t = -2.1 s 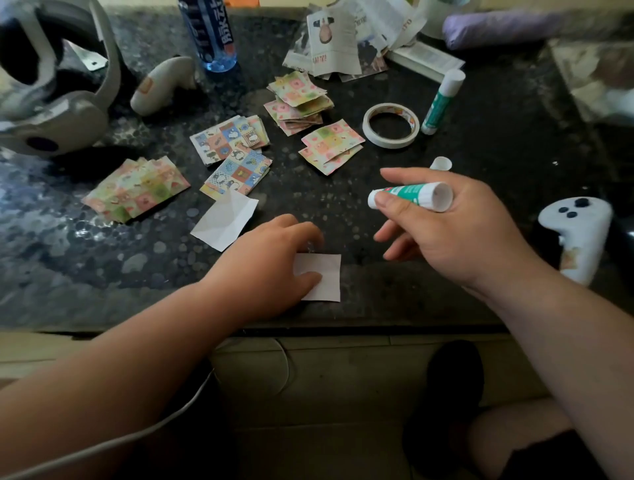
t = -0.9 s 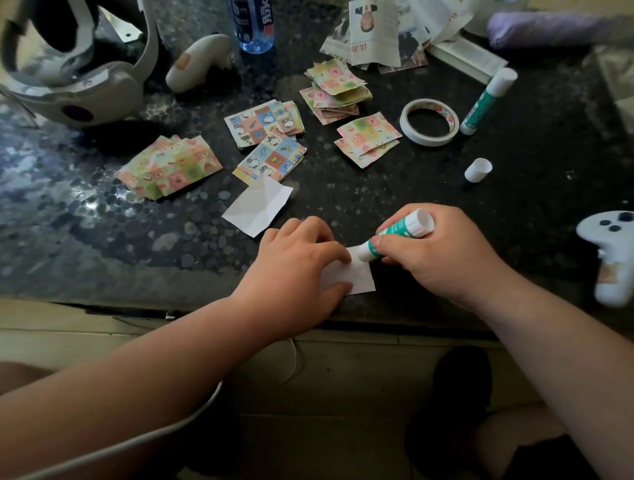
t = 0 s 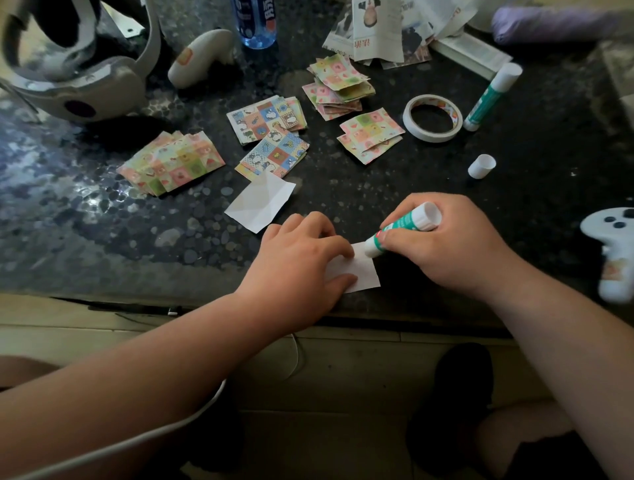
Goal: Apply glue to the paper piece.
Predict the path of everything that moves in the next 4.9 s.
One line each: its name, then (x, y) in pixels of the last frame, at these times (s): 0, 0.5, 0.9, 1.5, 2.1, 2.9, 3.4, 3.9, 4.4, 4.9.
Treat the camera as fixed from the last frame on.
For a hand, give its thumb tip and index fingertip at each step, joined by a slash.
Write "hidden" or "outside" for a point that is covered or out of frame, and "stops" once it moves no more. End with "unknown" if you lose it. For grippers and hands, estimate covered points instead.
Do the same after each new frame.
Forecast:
green and white glue stick: (401, 230) (393, 232) (392, 235) (397, 236) (396, 244) (443, 184) (420, 190) (397, 176) (399, 185) (409, 186)
white paper piece: (352, 267) (352, 267) (352, 268) (352, 268) (352, 268) (352, 275) (358, 227) (352, 262) (351, 247) (340, 264)
left hand: (360, 272)/(356, 247) (362, 276)/(357, 244) (362, 276)/(357, 244) (363, 278)/(357, 245) (364, 279)/(357, 245) (337, 261)/(343, 244) (343, 224)/(325, 182) (355, 253)/(349, 213) (341, 240)/(325, 198) (326, 258)/(338, 218)
right hand: (381, 235)/(385, 236) (372, 235)/(378, 235) (371, 239)/(378, 239) (375, 242)/(381, 239) (373, 251)/(379, 249) (409, 209)/(410, 173) (365, 230)/(398, 182) (354, 239)/(373, 177) (357, 241)/(373, 186) (385, 195)/(385, 182)

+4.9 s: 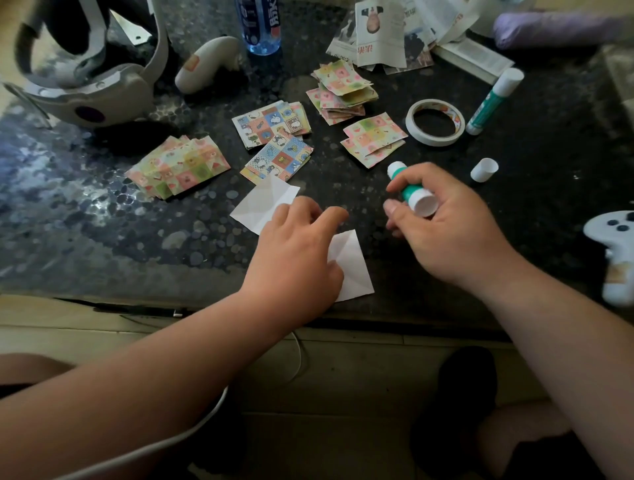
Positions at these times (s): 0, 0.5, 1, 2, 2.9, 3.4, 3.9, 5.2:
green and white glue stick: (412, 189) (423, 195) (379, 221) (375, 227) (384, 247) (391, 258) (421, 208) (378, 230)
white paper piece: (344, 266) (346, 268) (346, 270) (346, 269) (344, 269) (342, 269) (344, 268) (350, 279)
left hand: (330, 260)/(341, 221) (347, 271)/(356, 250) (343, 276)/(352, 249) (343, 274)/(348, 248) (345, 273)/(351, 245) (344, 273)/(351, 246) (345, 271)/(337, 195) (333, 258)/(337, 238)
right hand: (389, 198)/(388, 185) (400, 183)/(411, 191) (363, 223)/(367, 221) (357, 231)/(368, 232) (363, 256)/(376, 254) (372, 264)/(382, 264) (395, 217)/(386, 190) (357, 282)/(353, 233)

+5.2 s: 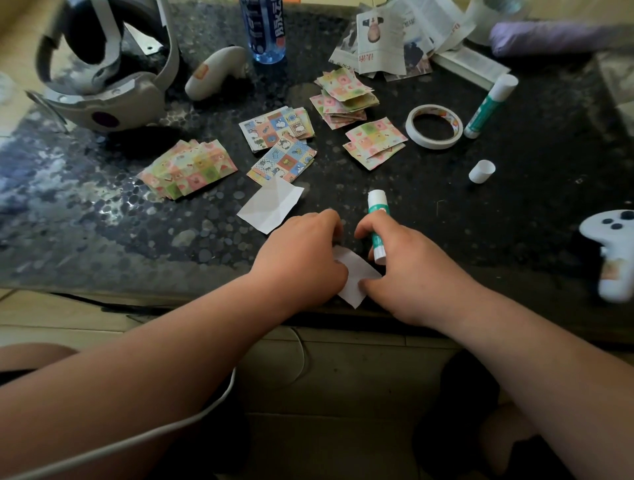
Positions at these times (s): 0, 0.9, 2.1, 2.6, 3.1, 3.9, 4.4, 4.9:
green and white glue stick: (379, 228) (389, 216) (398, 208) (378, 212) (381, 219) (378, 214) (383, 214) (418, 202)
white paper piece: (353, 275) (348, 251) stops
left hand: (336, 255)/(340, 236) (332, 248)/(327, 226) (348, 251)/(350, 232) stops
right hand: (359, 278)/(355, 230) (371, 248)/(369, 204) (375, 218)/(388, 215) (356, 221)/(366, 214) (360, 228)/(371, 225) (358, 225)/(365, 218) (361, 228)/(369, 223) (393, 209)/(400, 204)

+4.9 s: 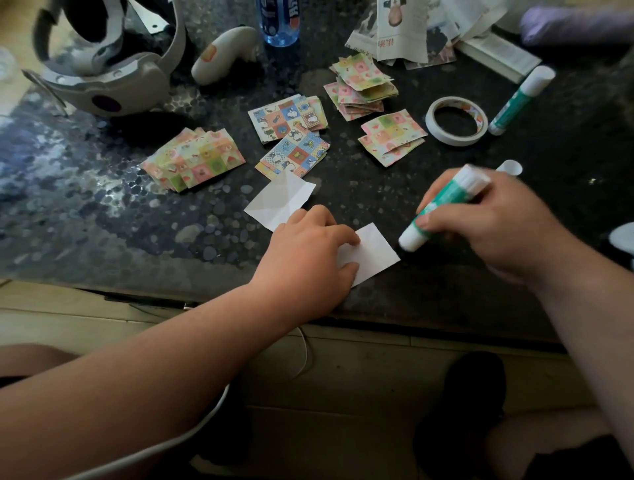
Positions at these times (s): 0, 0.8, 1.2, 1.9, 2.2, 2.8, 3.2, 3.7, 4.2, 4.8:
green and white glue stick: (443, 207) (443, 191) (434, 197) (450, 175) (407, 200) (381, 226) (380, 226) (454, 183) (433, 230) (442, 191)
white paper piece: (364, 254) (378, 245) (384, 231) (369, 252) (371, 253) (368, 253) (369, 253) (371, 253) (376, 258) (378, 260)
left hand: (358, 256)/(360, 230) (361, 238)/(367, 203) (363, 231)/(359, 202) (348, 250)/(341, 235) (357, 269)/(346, 236) (357, 267)/(346, 231) (356, 266)/(346, 230) (353, 267)/(344, 231) (361, 255)/(355, 258) (362, 256)/(356, 244)
right hand: (414, 214)/(422, 208) (391, 239)/(410, 181) (391, 235)/(408, 185) (427, 169)/(425, 154) (390, 193)/(391, 202) (367, 222)/(379, 229) (364, 227)/(376, 232) (448, 163)/(442, 164) (410, 248)/(407, 218) (417, 187)/(413, 176)

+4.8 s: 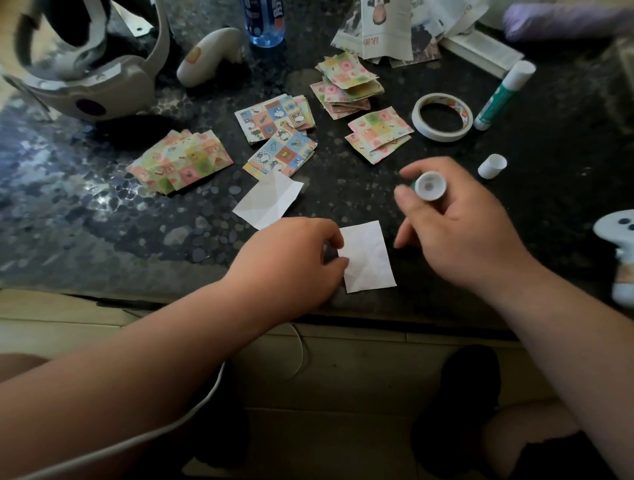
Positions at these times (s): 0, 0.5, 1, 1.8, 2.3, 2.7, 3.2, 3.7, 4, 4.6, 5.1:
green and white glue stick: (426, 186) (380, 214) (377, 221) (380, 234) (387, 224) (376, 226) (414, 243) (431, 178) (452, 193) (438, 195) (438, 195)
white paper piece: (366, 256) (365, 258) (352, 254) (366, 256) (365, 256) (365, 257) (365, 257) (365, 253) stops
left hand: (350, 253)/(344, 242) (349, 266)/(346, 236) (349, 264)/(346, 235) (366, 272)/(347, 232) (365, 272)/(347, 231) (363, 274)/(347, 233) (362, 273)/(348, 232) (332, 211)/(356, 197) (324, 207)/(348, 200) (326, 206)/(317, 231) (350, 231)/(334, 229)
right hand: (401, 183)/(397, 172) (364, 206)/(373, 218) (361, 218)/(373, 229) (364, 230)/(374, 238) (371, 222)/(381, 231) (364, 228)/(367, 224) (398, 236)/(399, 238) (417, 193)/(449, 168) (430, 212)/(459, 141) (413, 257)/(438, 260) (384, 241)/(381, 255)

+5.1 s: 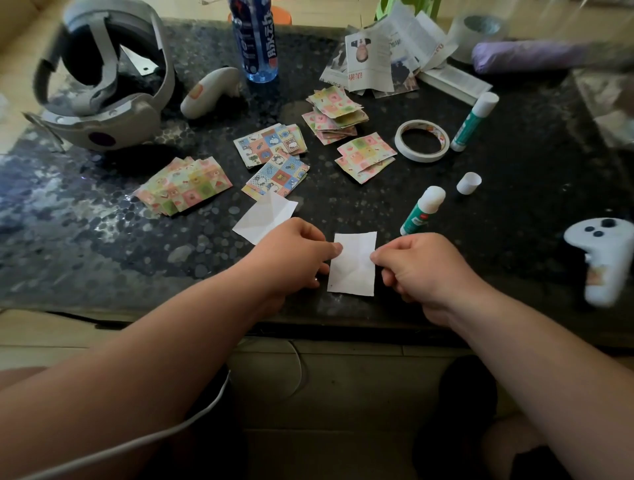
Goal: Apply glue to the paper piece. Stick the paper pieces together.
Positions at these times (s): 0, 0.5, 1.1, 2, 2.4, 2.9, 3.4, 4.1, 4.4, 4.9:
white paper piece: (353, 263) (293, 241) (172, 203) (217, 196) (278, 201) (301, 194) (312, 204) (297, 207) (284, 211) (294, 228)
pink patterned paper piece with white back: (265, 217) (265, 217) (265, 217) (285, 215) (325, 210) (351, 221) (358, 243) (345, 199) (342, 211) (346, 233)
left hand: (341, 244)/(326, 242) (290, 237)/(297, 223) (181, 220)/(217, 194) (266, 224)/(263, 202) (321, 209)/(316, 194) (345, 241)/(313, 184) (323, 208)/(330, 194) (305, 201)/(313, 187) (315, 201)/(312, 189) (321, 228)/(314, 205)
right hand: (372, 253)/(371, 265) (313, 231)/(316, 236) (281, 204)/(289, 215) (293, 201)/(305, 212) (332, 225)/(347, 234) (357, 213)/(361, 183) (350, 232)/(356, 234) (353, 184)/(355, 184) (340, 202)/(354, 206) (339, 213)/(341, 217)

